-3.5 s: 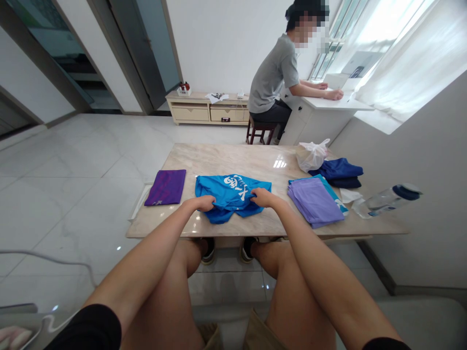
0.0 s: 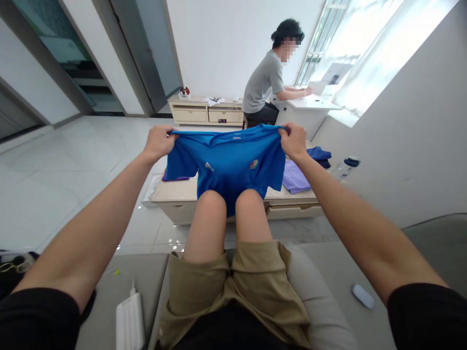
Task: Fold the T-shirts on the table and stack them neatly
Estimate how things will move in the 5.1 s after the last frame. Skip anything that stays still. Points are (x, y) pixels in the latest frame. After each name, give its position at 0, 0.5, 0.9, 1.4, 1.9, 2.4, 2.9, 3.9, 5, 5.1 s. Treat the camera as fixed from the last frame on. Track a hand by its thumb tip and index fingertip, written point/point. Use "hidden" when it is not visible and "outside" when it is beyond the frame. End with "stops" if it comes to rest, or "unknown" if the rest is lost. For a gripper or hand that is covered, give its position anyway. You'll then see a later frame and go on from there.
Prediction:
bright blue T-shirt with white print: (230, 168) (227, 174) (231, 188) (231, 207) (228, 200) (232, 173) (232, 189) (230, 184) stops
left hand: (176, 133)/(177, 133) (167, 145)/(168, 151) (164, 185)/(161, 193) (171, 218)/(179, 214) (154, 198)/(162, 193) (130, 153)/(136, 155) (169, 181)/(169, 186) (212, 166)/(210, 163) (216, 178)/(213, 172) (216, 179)/(213, 173)
right hand: (280, 124)/(278, 126) (277, 148)/(274, 148) (294, 181)/(290, 180) (285, 205)/(280, 202) (296, 187)/(292, 184) (326, 144)/(319, 141) (289, 175)/(288, 176) (251, 167)/(252, 163) (246, 181)/(250, 174) (246, 182)/(251, 175)

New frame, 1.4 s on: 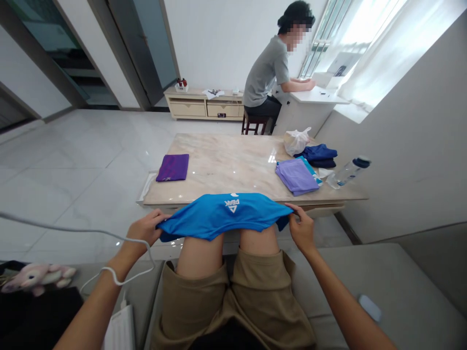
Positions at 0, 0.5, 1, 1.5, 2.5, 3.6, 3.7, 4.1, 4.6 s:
bright blue T-shirt with white print: (229, 213) (226, 206) (230, 178) (231, 192) (229, 184) stops
left hand: (163, 226)/(172, 221) (142, 206)/(151, 199) (108, 155)/(117, 158) (162, 183)/(162, 188) (210, 165)/(207, 161) (214, 178)/(211, 171) (214, 179)/(211, 172) (213, 185)/(211, 177) (212, 184)/(210, 177)
right hand: (289, 212)/(284, 207) (303, 193)/(297, 189) (341, 146)/(331, 141) (293, 176)/(291, 178) (252, 166)/(253, 161) (246, 181)/(250, 173) (246, 182)/(251, 175) (247, 188)/(251, 179) (247, 187)/(251, 178)

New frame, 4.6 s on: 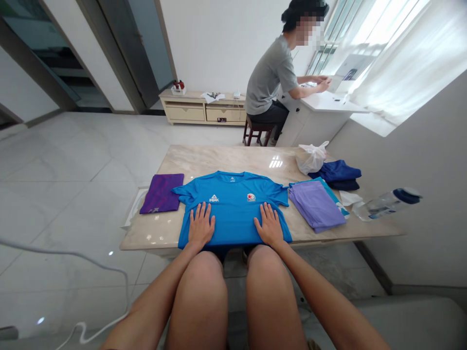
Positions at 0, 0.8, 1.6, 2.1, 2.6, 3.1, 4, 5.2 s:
left hand: (213, 216)/(210, 204) (212, 216)/(211, 204) (212, 216)/(210, 204) (212, 216)/(211, 204) (212, 216)/(211, 204) (212, 216)/(210, 204) (212, 216)/(211, 204) (221, 191)/(220, 184)
right hand: (256, 218)/(260, 205) (256, 217)/(260, 204) (256, 217)/(260, 204) (256, 217)/(260, 204) (256, 217)/(260, 204) (256, 217)/(260, 204) (256, 216)/(260, 205) (239, 186)/(239, 181)

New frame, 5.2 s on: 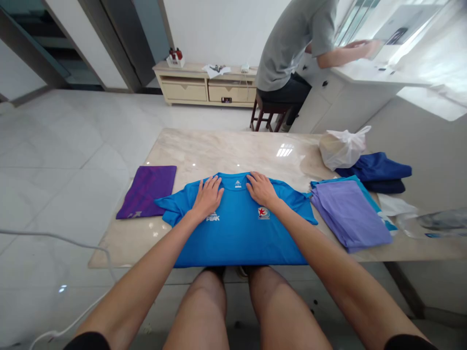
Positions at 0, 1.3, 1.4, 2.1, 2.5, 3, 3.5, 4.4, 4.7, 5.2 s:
left hand: (222, 190)/(221, 180) (209, 227)/(210, 209) (209, 227)/(210, 209) (209, 227)/(211, 209) (210, 227)/(211, 209) (210, 227)/(211, 209) (219, 216)/(219, 199) (174, 200)/(167, 194) (179, 201)/(177, 199) (187, 195)/(182, 192)
right hand: (246, 184)/(245, 177) (306, 205)/(305, 198) (306, 203)/(305, 199) (312, 194)/(317, 202) (279, 192)/(284, 197) (276, 204)/(271, 197) (268, 209)/(273, 193) (300, 218)/(301, 206) (298, 218)/(297, 206) (299, 219)/(297, 208)

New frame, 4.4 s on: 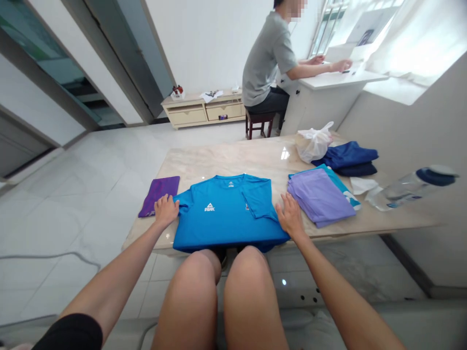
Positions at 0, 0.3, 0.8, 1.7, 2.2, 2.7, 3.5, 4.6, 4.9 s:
left hand: (178, 200)/(173, 197) (182, 200)/(180, 199) (187, 195)/(183, 193) (213, 203)/(215, 192) (209, 190)/(210, 191) (208, 201)/(211, 193) (211, 211)/(213, 199) (209, 202)/(209, 191) (205, 219)/(205, 206)
right hand: (277, 205)/(280, 195) (276, 204)/(278, 196) (277, 205)/(277, 197) (278, 207)/(279, 198) (279, 207)/(279, 198) (279, 206)/(279, 198) (267, 216)/(265, 217) (254, 201)/(254, 189) (258, 217)/(255, 205)

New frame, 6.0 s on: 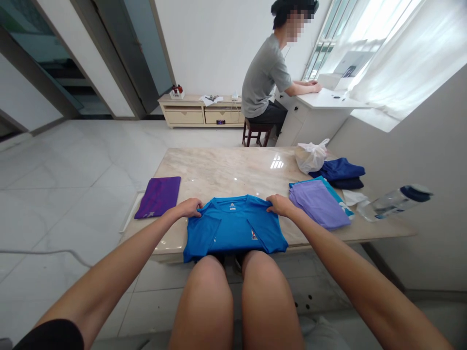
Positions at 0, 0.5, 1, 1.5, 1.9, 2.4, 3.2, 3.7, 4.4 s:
bright blue T-shirt with white print: (233, 227) (231, 212) (230, 188) (231, 202) stops
left hand: (198, 216)/(200, 214) (196, 169)/(196, 168) (191, 162)/(189, 160) (188, 211)/(194, 209) (205, 214)/(209, 215) (204, 227)/(206, 228) (235, 286)/(239, 277) (220, 272)/(218, 275) (200, 277)/(196, 278)
right hand: (269, 211)/(267, 207) (266, 166)/(266, 167) (272, 161)/(271, 162) (276, 208)/(269, 205) (265, 214)/(259, 213) (271, 224)/(266, 224) (267, 276)/(255, 266) (253, 270)/(258, 264) (280, 271)/(278, 259)

